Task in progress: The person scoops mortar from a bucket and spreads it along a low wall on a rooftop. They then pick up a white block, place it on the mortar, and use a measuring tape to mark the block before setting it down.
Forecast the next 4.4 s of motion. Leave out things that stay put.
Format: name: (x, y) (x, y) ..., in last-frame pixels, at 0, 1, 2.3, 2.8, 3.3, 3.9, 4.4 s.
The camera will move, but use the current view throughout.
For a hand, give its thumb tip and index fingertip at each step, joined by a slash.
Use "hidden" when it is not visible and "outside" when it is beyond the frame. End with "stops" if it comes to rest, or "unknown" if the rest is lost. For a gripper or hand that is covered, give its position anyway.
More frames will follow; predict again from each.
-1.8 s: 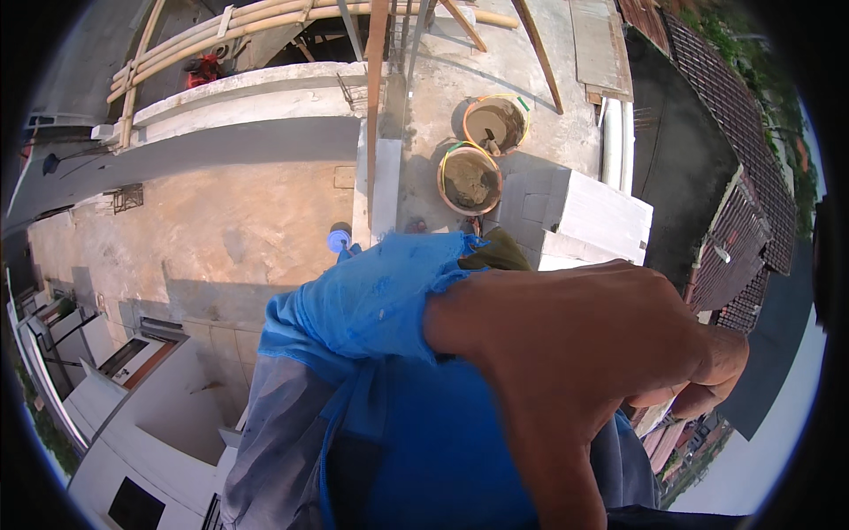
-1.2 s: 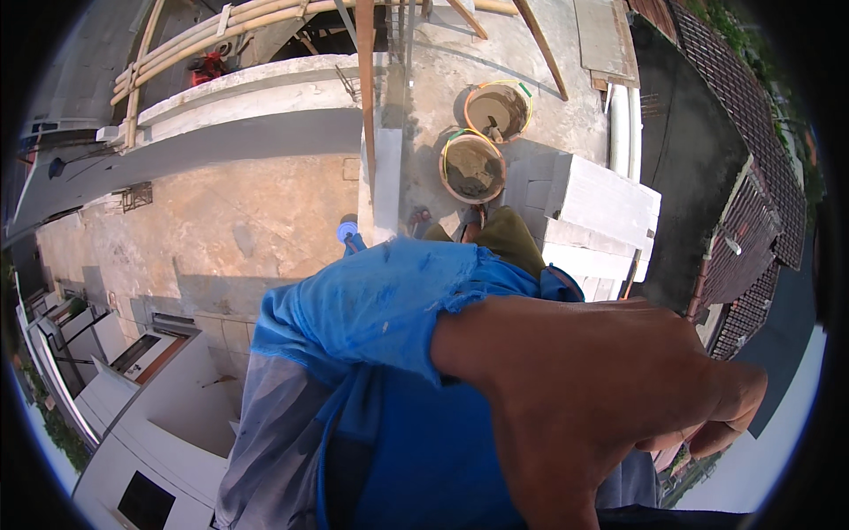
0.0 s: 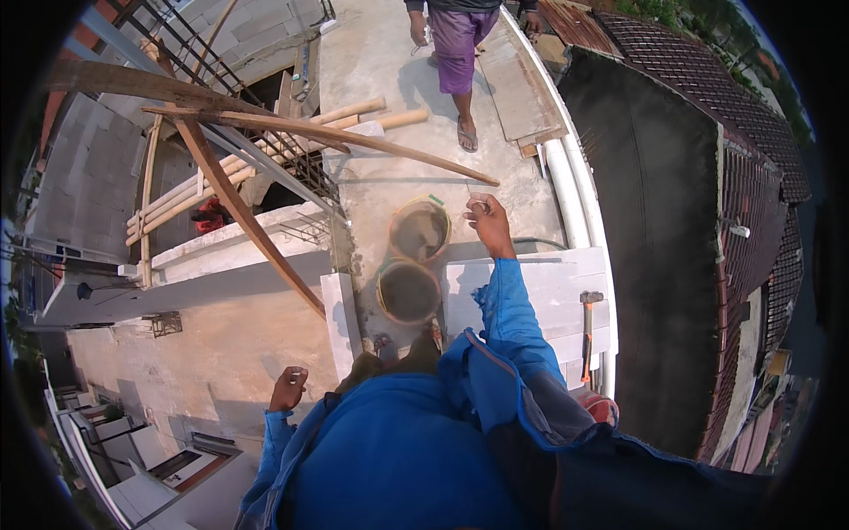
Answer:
tape measure: hidden (406, 282) (495, 290) (488, 291) (493, 293) (361, 307) (364, 281)
left hand: (305, 371)/(301, 373) (430, 288)/(426, 272) (424, 291)/(420, 293) (418, 291)/(414, 294) (420, 296)/(417, 299) (360, 354)/(363, 358) (371, 317)/(376, 319)
right hand: (473, 201)/(472, 196) (505, 228)/(512, 216) (578, 283)/(579, 282) (579, 286)/(579, 286) (583, 284)/(582, 284) (379, 318)/(381, 313) (369, 309)/(372, 309)

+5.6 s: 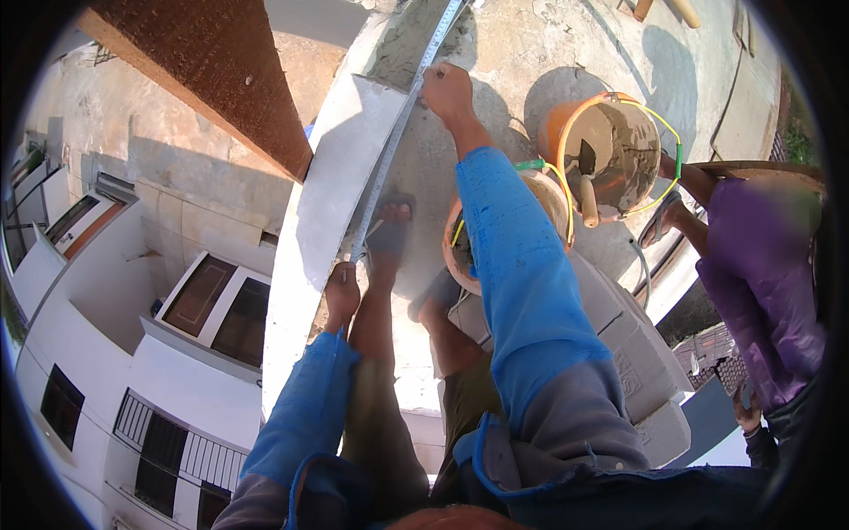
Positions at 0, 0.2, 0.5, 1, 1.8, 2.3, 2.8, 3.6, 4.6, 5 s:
tape measure: (394, 143) (383, 155) (381, 154) (379, 153) (381, 184) (368, 196) (329, 221) (341, 155) (313, 162) (338, 195)
left hand: (351, 265)/(352, 266) (346, 266)/(348, 267) (344, 267)/(345, 267) (344, 269)/(344, 268) (330, 326)/(332, 328) (304, 388)/(306, 392) (284, 441)/(291, 447) (287, 329)/(295, 336) (291, 346)/(299, 349) (273, 423)/(277, 425)
right hand: (423, 70)/(421, 75) (418, 70)/(417, 73) (419, 69)/(418, 74) (413, 66)/(415, 71) (407, 127)/(407, 133) (395, 138)/(383, 149) (343, 187)/(335, 206) (396, 54)/(394, 79) (367, 179)/(362, 185) (388, 188)/(366, 191)

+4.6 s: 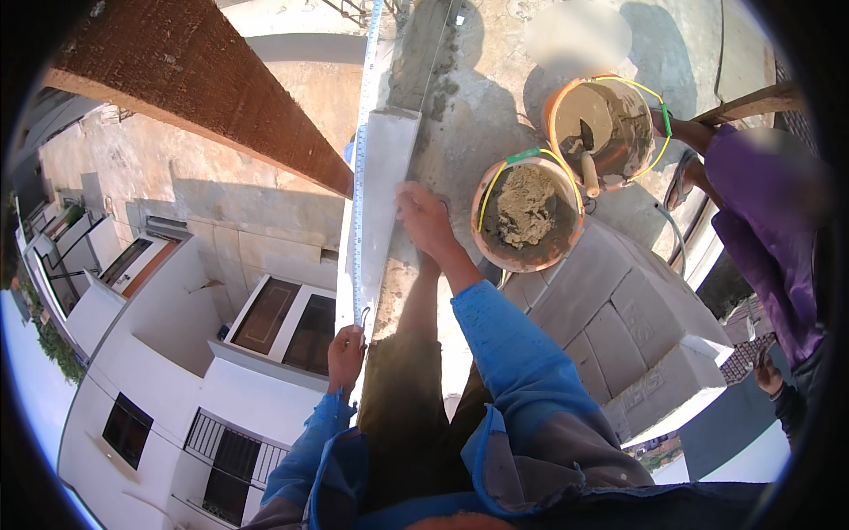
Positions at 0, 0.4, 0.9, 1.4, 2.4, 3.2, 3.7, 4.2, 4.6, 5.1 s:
tape measure: (359, 179) (380, 202) (641, 373) (628, 420) (694, 368) (696, 364) (695, 363) (697, 364) (701, 363) (697, 369)
left hand: (357, 328)/(364, 331) (343, 396)/(347, 399) (301, 417)/(302, 412) (534, 434)/(517, 414) (663, 359)/(653, 338) (668, 356)/(656, 335) (671, 359)/(660, 337) (672, 357)/(658, 340) (673, 362)/(659, 344) (662, 365)/(646, 351)
right hand: (401, 187)/(400, 192) (409, 192)/(396, 196) (764, 359)/(763, 342) (667, 425)/(672, 412) (708, 384)/(718, 378) (710, 382)/(720, 373) (708, 379)/(718, 373) (711, 379)/(720, 373) (715, 377)/(722, 369) (713, 382)/(717, 375)

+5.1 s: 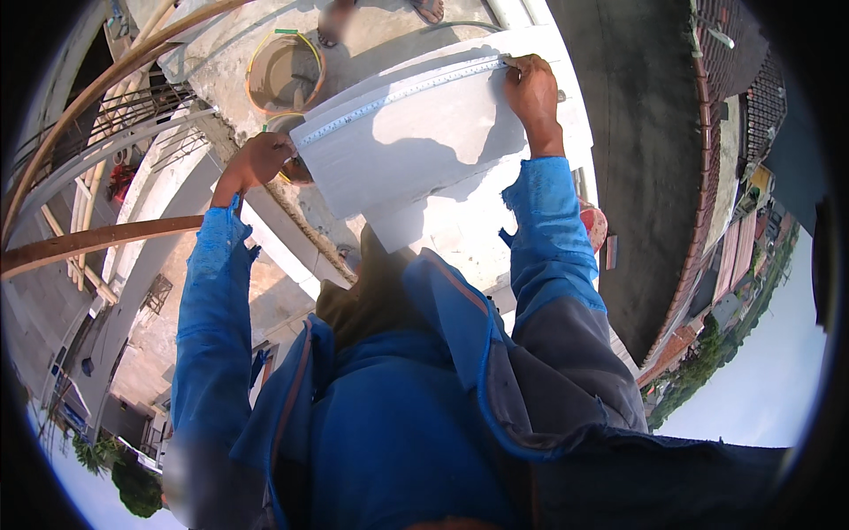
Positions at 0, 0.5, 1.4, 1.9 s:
tape measure: (391, 97) (429, 266) (381, 303) (485, 322)
left hand: (290, 151)/(291, 155) (349, 281)/(345, 279) (394, 307)/(395, 298) (488, 333)/(490, 310)
right hand: (514, 70)/(509, 61) (517, 248)/(511, 243) (441, 389)/(443, 386) (508, 371)/(510, 368)

